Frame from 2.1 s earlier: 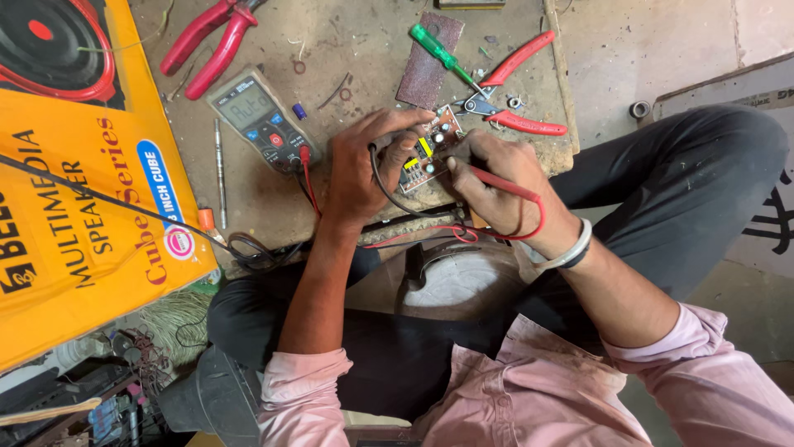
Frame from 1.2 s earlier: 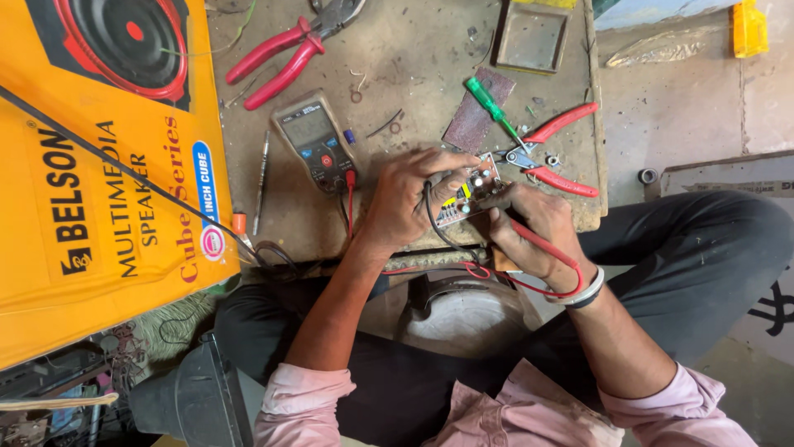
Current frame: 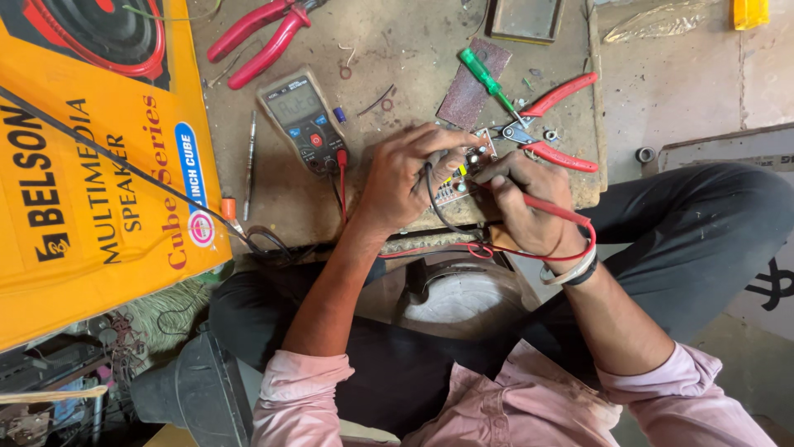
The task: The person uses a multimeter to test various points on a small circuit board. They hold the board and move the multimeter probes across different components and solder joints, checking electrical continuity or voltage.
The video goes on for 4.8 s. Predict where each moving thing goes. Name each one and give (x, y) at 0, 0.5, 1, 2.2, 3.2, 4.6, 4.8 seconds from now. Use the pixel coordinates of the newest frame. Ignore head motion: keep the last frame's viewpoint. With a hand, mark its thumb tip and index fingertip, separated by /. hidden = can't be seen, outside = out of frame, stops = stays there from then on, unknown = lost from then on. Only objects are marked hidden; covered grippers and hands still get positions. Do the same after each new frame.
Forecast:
red multimeter probe: (536, 202) (538, 211) (527, 197) (535, 207) (532, 194) (531, 223) (533, 221)

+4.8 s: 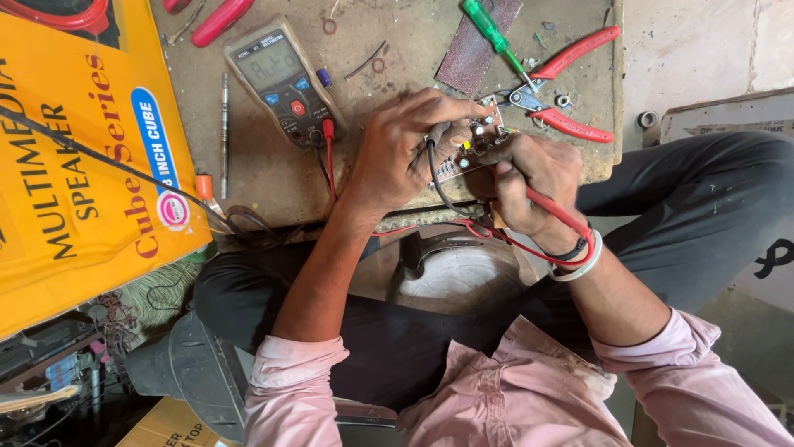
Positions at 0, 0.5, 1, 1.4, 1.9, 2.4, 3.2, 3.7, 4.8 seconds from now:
red multimeter probe: (541, 200) (539, 184) (546, 187) (545, 192) (541, 195) (541, 184) (567, 173) (556, 174) (569, 169)
right hand: (507, 163)/(497, 162) (510, 158)/(501, 160) (516, 157)/(502, 156) (512, 163)/(498, 162) (507, 162)/(499, 163) (506, 158)/(496, 159) (529, 144)/(513, 139) (522, 143)/(518, 144) (535, 140)/(515, 137)

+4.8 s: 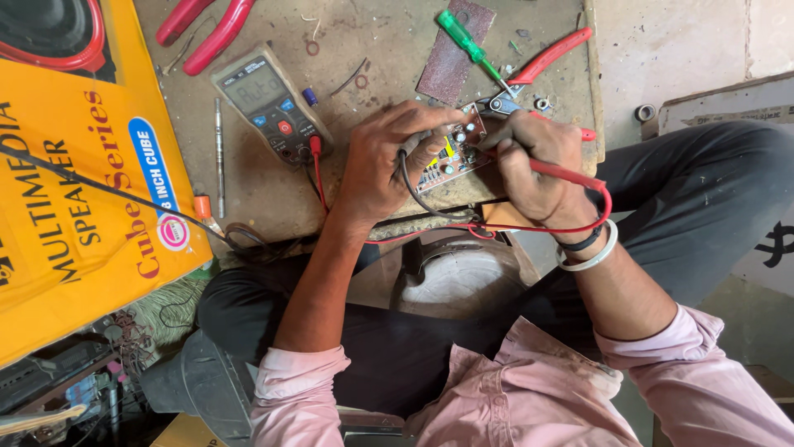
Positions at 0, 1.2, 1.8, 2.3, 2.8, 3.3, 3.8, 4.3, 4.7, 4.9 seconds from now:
red multimeter probe: (548, 169) (526, 124) stops
black multimeter probe: (411, 145) (426, 143) (436, 144) (453, 141) (452, 135) (453, 106) (457, 126) (451, 123) (446, 118) (445, 117)
small circuit board: (449, 150) (458, 153) stops
left hand: (449, 138)/(459, 116) (462, 151)/(450, 135) (463, 148)/(451, 132) (470, 154)/(461, 128) (464, 147)/(460, 127) (466, 143)/(452, 115) (469, 150)/(460, 128) (465, 147)/(458, 127) stops
right hand: (512, 143)/(493, 142) (475, 140)/(489, 128) stops

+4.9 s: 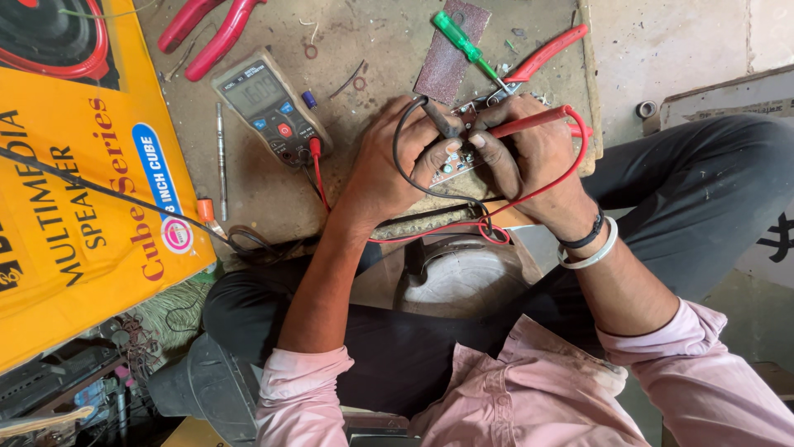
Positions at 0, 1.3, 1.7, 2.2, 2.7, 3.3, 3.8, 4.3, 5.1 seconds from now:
red multimeter probe: (521, 124) (523, 133) (526, 130) (529, 130) (513, 157) (495, 177) (500, 183) (484, 188) (495, 194)
black multimeter probe: (439, 119) (439, 117) (436, 118) (439, 120) (416, 138) (409, 139) (416, 140) (415, 140) (425, 142)
small circuit board: (458, 154) (459, 153) (456, 153) (460, 153) (446, 176) (435, 178) (443, 181) (440, 181) (449, 183)
left hand: (457, 144)/(452, 128) (459, 144)/(456, 127) (456, 143)/(453, 127) (457, 147)/(454, 131) (442, 155)/(446, 142) (434, 157)/(438, 141) (446, 163)/(448, 144) (444, 160)/(448, 145) (453, 162)/(453, 147)
right hand: (473, 138)/(484, 125) (470, 143)/(481, 135) (472, 138)/(481, 135) (474, 142)/(485, 142) (473, 168)/(493, 163) (482, 183)/(493, 164) (484, 183)/(496, 163) (480, 185)/(486, 154) (486, 184)/(491, 160)

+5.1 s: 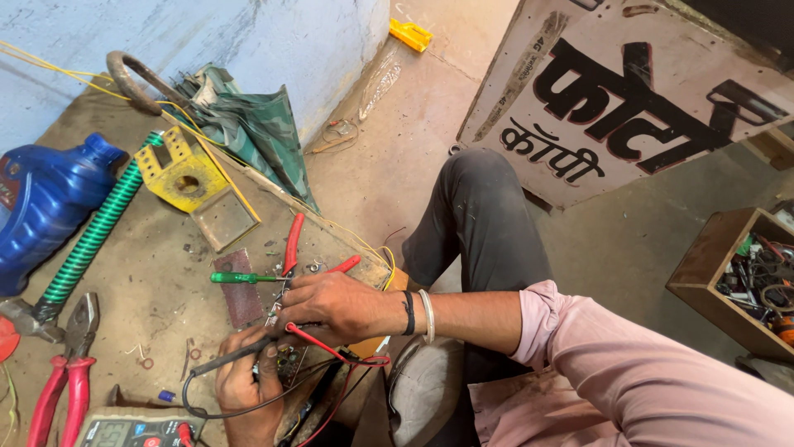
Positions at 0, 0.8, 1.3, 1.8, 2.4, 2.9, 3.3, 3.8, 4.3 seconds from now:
red multimeter probe: (308, 338) (302, 315) (296, 298) (293, 293) (290, 300) (285, 287) (286, 285) (287, 283) (288, 276)
black multimeter probe: (242, 351) (235, 355) (239, 346) (238, 341) (240, 335) stops
small circuit board: (287, 353) (282, 351) (278, 345) (274, 341) (272, 339) (270, 339) (270, 337) stops
right hand: (296, 338)/(281, 325) (281, 342)/(282, 322) (280, 329)/(278, 322) (273, 328)/(272, 320) (272, 331)/(271, 320) (268, 323)/(275, 311) (268, 322)/(274, 309) (267, 320)/(275, 308) (269, 318)/(282, 308)

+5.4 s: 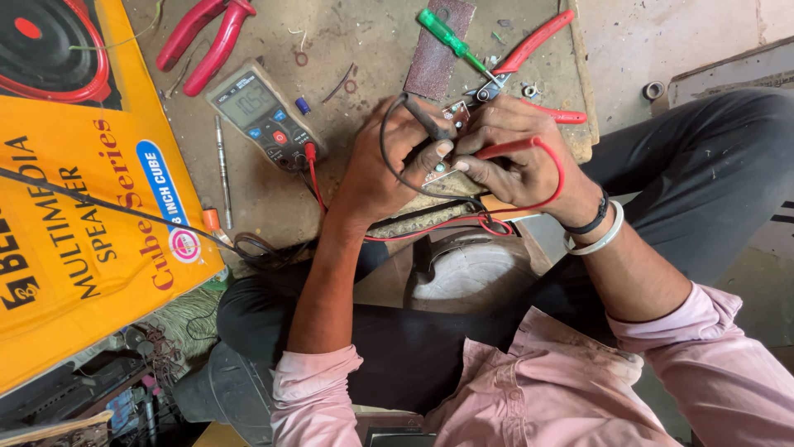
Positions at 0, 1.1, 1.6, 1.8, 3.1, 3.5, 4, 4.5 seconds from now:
red multimeter probe: (502, 149) (509, 139) (509, 141) (508, 141) (497, 163) stops
black multimeter probe: (424, 119) (427, 121) (426, 121) (426, 122) (413, 138) stops
small circuit board: (447, 149) (449, 151) (448, 151) (448, 152) (447, 179) stops
left hand: (453, 146)/(445, 131) (453, 150)/(445, 134) (452, 151)/(445, 134) (452, 152)/(445, 135) (450, 165)/(450, 151) stops
right hand: (455, 169)/(463, 155) (456, 155)/(469, 154) (457, 157)/(472, 155) (457, 156)/(471, 154) (467, 186)/(482, 183) stops

